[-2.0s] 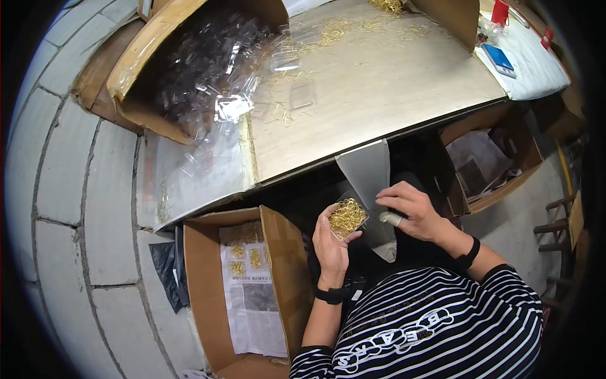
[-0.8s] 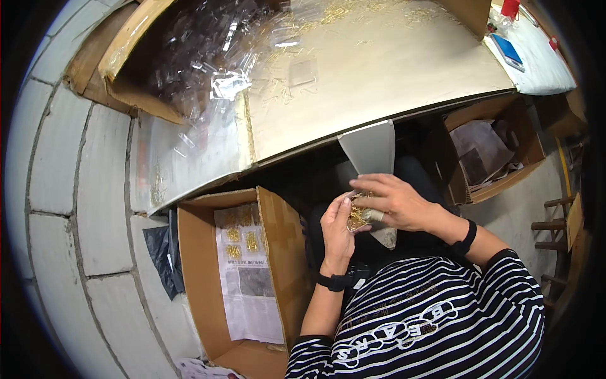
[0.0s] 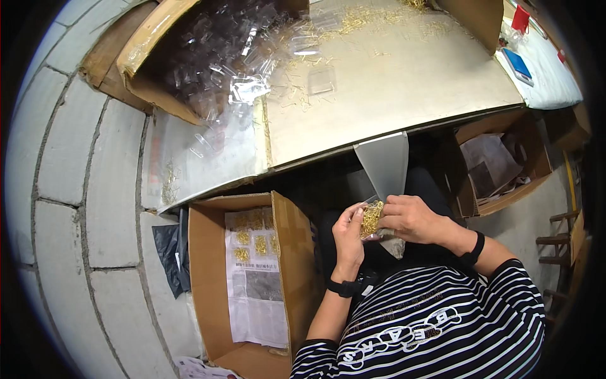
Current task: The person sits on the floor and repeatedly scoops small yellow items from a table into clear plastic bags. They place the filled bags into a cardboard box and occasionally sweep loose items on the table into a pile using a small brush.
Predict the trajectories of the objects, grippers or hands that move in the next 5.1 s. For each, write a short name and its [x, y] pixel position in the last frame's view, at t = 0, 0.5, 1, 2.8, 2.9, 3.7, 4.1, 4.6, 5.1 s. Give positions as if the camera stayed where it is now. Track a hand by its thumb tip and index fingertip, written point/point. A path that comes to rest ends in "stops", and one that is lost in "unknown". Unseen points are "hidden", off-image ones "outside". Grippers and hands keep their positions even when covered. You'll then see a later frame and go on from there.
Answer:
clear plastic tray of gold pins: [371, 219] [355, 219] [352, 225] [383, 221] [384, 220] [375, 223] [372, 224] [326, 216] [220, 262]
left hand: [359, 209]/[367, 205] [344, 210]/[352, 204] [334, 220]/[345, 216] [367, 211]/[376, 207] [367, 210]/[377, 207] [364, 209]/[378, 204] [354, 207]/[367, 200] [296, 207]/[315, 202] [208, 266]/[214, 258]
right hand: [387, 231]/[381, 225] [361, 208]/[358, 200] [317, 128]/[308, 116] [408, 209]/[405, 205] [407, 210]/[404, 205] [387, 227]/[382, 215] [389, 234]/[371, 211] [422, 188]/[411, 170] [389, 210]/[374, 203]

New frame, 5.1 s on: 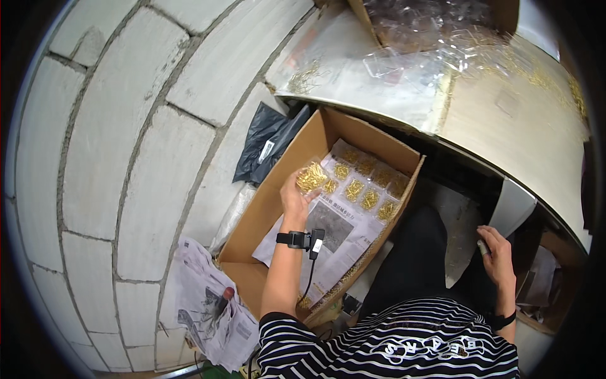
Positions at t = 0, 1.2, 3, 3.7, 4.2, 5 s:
clear plastic tray: [508, 101] [508, 101] [476, 249] [475, 248] [474, 255] [482, 241]
left hand: [297, 174]/[307, 170] [442, 133]/[441, 128] [473, 221]/[481, 228] [470, 226]/[479, 236] [467, 236]/[471, 243] [475, 221]/[482, 223]
right hand: [486, 247]/[482, 232] [575, 153]/[581, 141] [508, 170]/[516, 155] [496, 250]/[497, 230] [490, 261]/[493, 243] [482, 250]/[489, 229]

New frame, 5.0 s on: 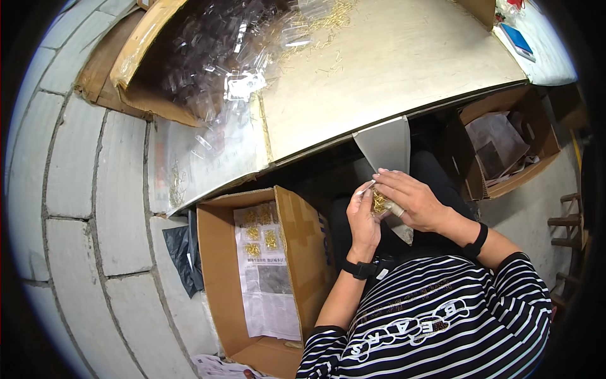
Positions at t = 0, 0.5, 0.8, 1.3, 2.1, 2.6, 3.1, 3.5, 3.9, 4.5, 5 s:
clear plastic tray: [381, 201] [384, 198] [386, 200] [385, 201] [372, 211] [396, 199] [397, 209] [385, 212] [368, 208] [350, 216] [241, 250]
left hand: [364, 189]/[375, 182] [377, 194]/[377, 184] [384, 197]/[381, 185] [366, 192]/[377, 188] [355, 202]/[369, 200] [375, 184]/[389, 183] [382, 197]/[395, 196] [369, 199]/[382, 195] [338, 200]/[362, 190] [327, 209]/[346, 197] [226, 255]/[235, 245]
right hand: [391, 205]/[377, 187] [400, 181]/[396, 177] [408, 182]/[405, 178] [394, 182]/[395, 177] [347, 93]/[338, 79] [372, 120]/[356, 103] [437, 184]/[426, 172] [403, 211]/[386, 203] [396, 201]/[381, 186] [364, 214]/[343, 198] [351, 176]/[335, 160]

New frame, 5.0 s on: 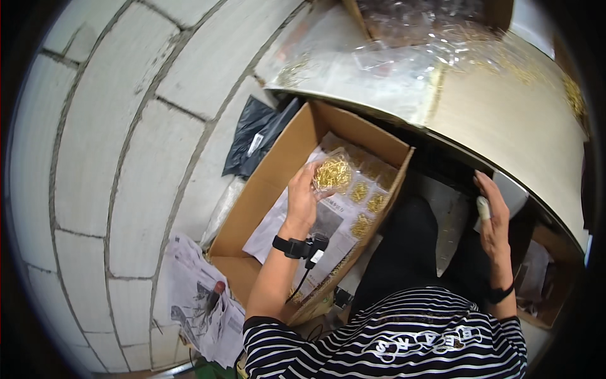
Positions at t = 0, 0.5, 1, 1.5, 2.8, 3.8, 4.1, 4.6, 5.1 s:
clear plastic tray: [332, 173] [347, 219] hidden hidden hidden hidden hidden hidden hidden
clear plastic tray: [514, 54] [514, 54] [514, 54] [527, 118] [529, 117] [460, 226] [472, 241] [483, 239] [478, 242]
clear plastic tray: [495, 59] [495, 59] [495, 59] [480, 95] [468, 88] stops
bunch of loose gold pins: [521, 78] [517, 79] [514, 81] [521, 142] [522, 132] [522, 147] [518, 143] [473, 222] [465, 240]
left hand: [314, 166]/[328, 164] [337, 218]/[339, 220] [364, 141]/[364, 136] [485, 78]/[481, 69] [513, 116]/[511, 96] [438, 199]/[446, 208] [462, 211]/[463, 224] [468, 215]/[475, 230] [462, 216]/[468, 231]
right hand: [482, 198]/[481, 176] [524, 173]/[526, 148] [519, 78]/[527, 72] [529, 142]/[533, 123] [523, 146]/[532, 127] [542, 158]/[544, 145] [506, 172]/[521, 154] [517, 246]/[523, 228] [484, 254]/[487, 232]

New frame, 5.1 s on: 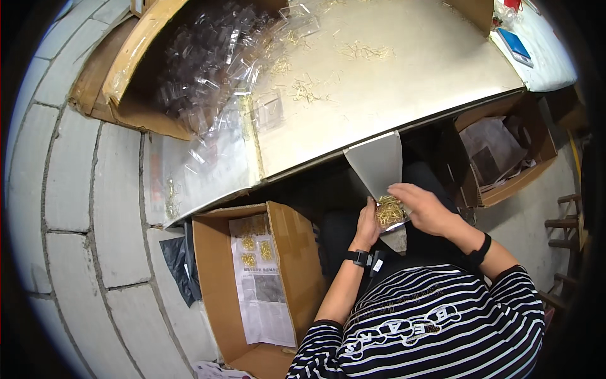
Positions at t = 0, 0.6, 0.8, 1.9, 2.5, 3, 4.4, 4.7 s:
clear plastic tray: [390, 212] [383, 227] [385, 227] [377, 217] [370, 216] [357, 225] [392, 216] [382, 229]
bunch of loose gold pins: [389, 210] [383, 226] [384, 228] [377, 218] [370, 217] [356, 227] [391, 216] [381, 229]
left hand: [368, 196]/[388, 199] [374, 210]/[384, 208] [377, 214]/[384, 210] [361, 209]/[371, 201] [354, 210]/[362, 203] [345, 219]/[354, 213] [374, 199]/[393, 202] [367, 214]/[380, 214]
right hand: [409, 211]/[392, 197] [399, 218]/[387, 209] [392, 209]/[385, 198] [388, 204]/[370, 190] [393, 199]/[382, 179] [359, 150]/[346, 123] [430, 190]/[421, 176] [399, 215]/[388, 200]

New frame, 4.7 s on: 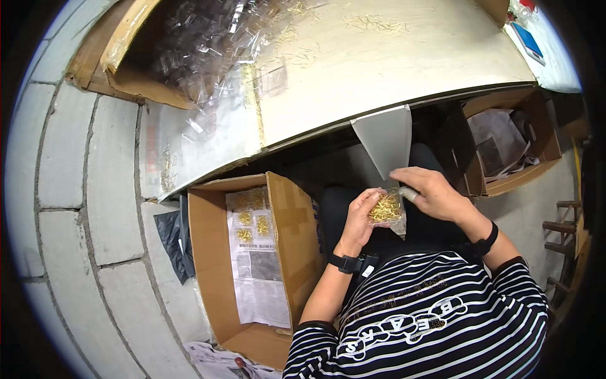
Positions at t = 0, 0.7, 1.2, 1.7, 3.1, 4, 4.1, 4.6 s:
clear plastic tray: [386, 208] [374, 199] [360, 190] [360, 191] [322, 197] [275, 241] [275, 243] hidden
bunch of loose gold pins: [385, 208] [373, 199] [359, 191] [360, 191] [321, 197] [275, 241] [275, 243] hidden
left hand: [372, 191]/[385, 192] [353, 190]/[367, 183] [352, 196]/[349, 177] [331, 191]/[349, 174] [295, 193]/[312, 183] [266, 247]/[268, 243] [267, 248]/[269, 244] [226, 203]/[225, 196]
right hand: [406, 193]/[395, 176] [402, 202]/[388, 181] [399, 196]/[384, 174] [377, 211]/[365, 166] [361, 195]/[337, 173] [376, 176]/[348, 162] [377, 176]/[350, 161] [392, 28]/[395, 14]

